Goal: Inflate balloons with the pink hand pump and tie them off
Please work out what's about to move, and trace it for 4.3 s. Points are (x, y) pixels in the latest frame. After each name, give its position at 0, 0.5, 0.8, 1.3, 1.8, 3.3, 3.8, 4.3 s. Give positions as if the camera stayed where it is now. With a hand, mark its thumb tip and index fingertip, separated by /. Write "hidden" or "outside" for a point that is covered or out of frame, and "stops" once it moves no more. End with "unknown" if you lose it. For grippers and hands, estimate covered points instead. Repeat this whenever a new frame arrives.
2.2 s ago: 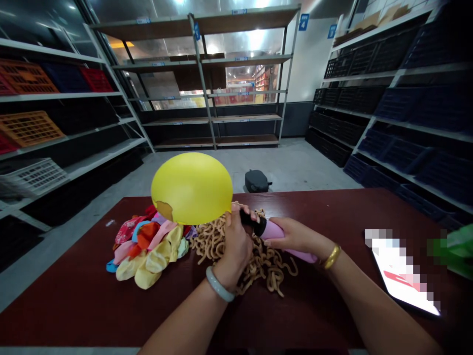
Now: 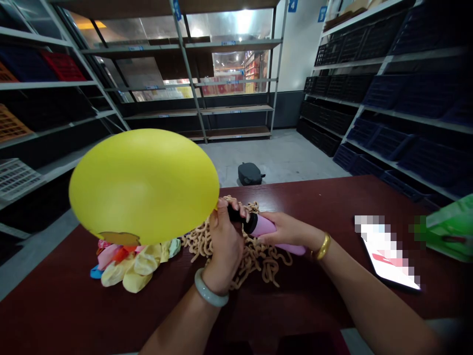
yellow balloon with cartoon print: (144, 187) (98, 195) (170, 188) (97, 190) (175, 180) (245, 156) (286, 144) (299, 188)
pink hand pump: (263, 227) (269, 227) (267, 228) (268, 228) (267, 226) (309, 230) stops
left hand: (224, 199)/(229, 207) (177, 193)/(187, 198) (227, 203)/(232, 208) (178, 191)/(185, 198) (227, 202)/(233, 207) (251, 211)/(249, 225) (266, 215)/(268, 223) (248, 205)/(245, 217)
right hand: (259, 244)/(251, 225) (268, 243)/(260, 230) (262, 244)/(252, 227) (267, 244)/(258, 231) (263, 242)/(256, 227) (254, 224)/(247, 219) (273, 212)/(273, 218) (320, 268)/(307, 271)

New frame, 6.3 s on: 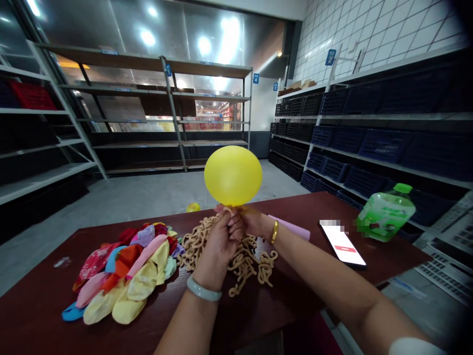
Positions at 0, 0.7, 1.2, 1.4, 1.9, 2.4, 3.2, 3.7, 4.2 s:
yellow balloon with cartoon print: (233, 177) (230, 189) (233, 188) (233, 189) (231, 192) (235, 188) (230, 187) (225, 184) (232, 181)
tan curved hook: hidden (226, 213) (238, 219) (241, 222) (241, 218) stops
left hand: (236, 209)/(232, 216) (227, 209)/(229, 216) (235, 214)/(239, 220) (237, 215)/(241, 221) (241, 217)/(245, 221) (240, 216)/(243, 217) (241, 216)/(244, 217) (240, 216)/(243, 215) (243, 216)/(246, 219)
right hand: (229, 214)/(225, 217) (231, 214)/(231, 217) (242, 215)/(241, 215) (242, 215)/(241, 216) (243, 214)/(245, 217) (244, 213)/(244, 214) (245, 214)/(248, 215) (243, 215)/(243, 213) (247, 213)/(249, 215)

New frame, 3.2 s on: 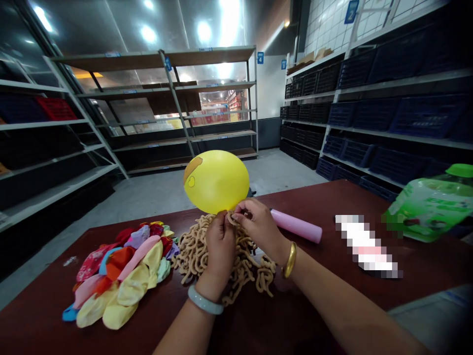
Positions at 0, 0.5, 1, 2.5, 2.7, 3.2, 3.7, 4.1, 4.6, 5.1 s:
yellow balloon with cartoon print: (217, 182) (212, 179) (217, 176) (205, 178) (208, 177) (214, 175) (214, 178) (205, 174) (210, 178) (214, 175)
left hand: (231, 216)/(236, 217) (230, 216)/(235, 215) (232, 217)/(237, 219) (234, 216)/(237, 224) (234, 217)/(237, 224) (232, 217)/(235, 224) (234, 217)/(238, 222) (232, 217)/(233, 228) stops

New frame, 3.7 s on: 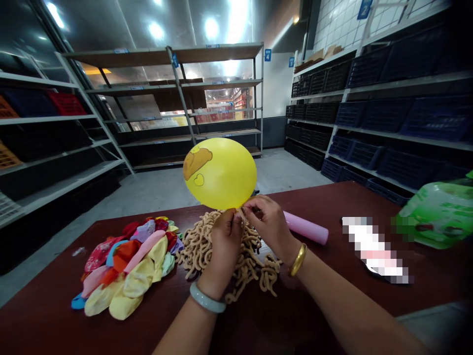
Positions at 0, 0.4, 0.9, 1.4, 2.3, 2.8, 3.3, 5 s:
yellow balloon with cartoon print: (220, 175) (211, 170) (216, 174) (220, 171) (224, 176) (225, 170) hidden hidden
left hand: (239, 214)/(243, 219) (238, 214)/(238, 225) (239, 218)/(241, 225) (239, 217)/(241, 225) (242, 213)/(246, 218) (239, 214)/(240, 209) (238, 217)/(241, 209) (174, 206)/(161, 198)
right hand: (245, 208)/(245, 212) (243, 215)/(236, 216) (238, 218)/(240, 214) (247, 213)/(251, 213) (247, 202)/(248, 206) (234, 200)/(238, 202) unknown

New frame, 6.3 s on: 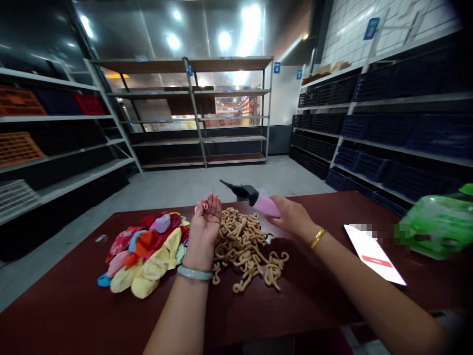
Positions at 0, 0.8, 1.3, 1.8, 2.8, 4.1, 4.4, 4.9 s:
pink hand pump: (265, 204) (257, 219) (261, 217) (261, 219) (263, 217) (266, 221) stops
pink balloon: (202, 208) (204, 209) (209, 206) (205, 206) (210, 207) (184, 201) (212, 196) (174, 198)
left hand: (201, 203)/(205, 202) (212, 199)/(215, 203) (221, 200)/(226, 200) (211, 199)/(215, 196) (224, 202)/(231, 199) (205, 201)/(209, 205) (235, 202)/(237, 204) (203, 197)/(205, 204)
right hand: (268, 217)/(269, 202) (259, 232)/(259, 216) (260, 232)/(260, 216) (261, 233)/(258, 216) (261, 230)/(261, 214) (265, 231)/(268, 220) (260, 231)/(266, 221) (260, 239)/(259, 224)

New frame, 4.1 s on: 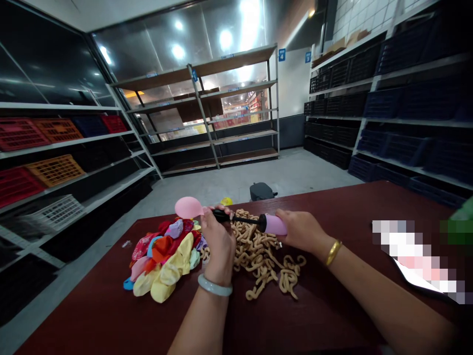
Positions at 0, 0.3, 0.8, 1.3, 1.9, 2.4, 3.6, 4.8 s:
pink hand pump: (273, 225) (272, 224) (270, 228) (273, 229) (270, 227) (274, 224) (269, 230) (265, 236)
pink balloon: (188, 207) (216, 201) (177, 206) (199, 208) (167, 207) (193, 206) (201, 205) (187, 207)
left hand: (209, 206)/(214, 210) (240, 205)/(242, 207) (206, 203)/(208, 209) (226, 207)/(229, 213) (202, 203)/(204, 209) (223, 205)/(226, 211) (235, 208)/(238, 214) (225, 208)/(230, 215)
right hand: (276, 233)/(280, 221) (271, 234)/(276, 222) (271, 242)/(269, 226) (273, 240)/(275, 226) (272, 238)/(272, 224) (276, 236)/(279, 220) (269, 240)/(269, 226) (266, 253)/(261, 237)

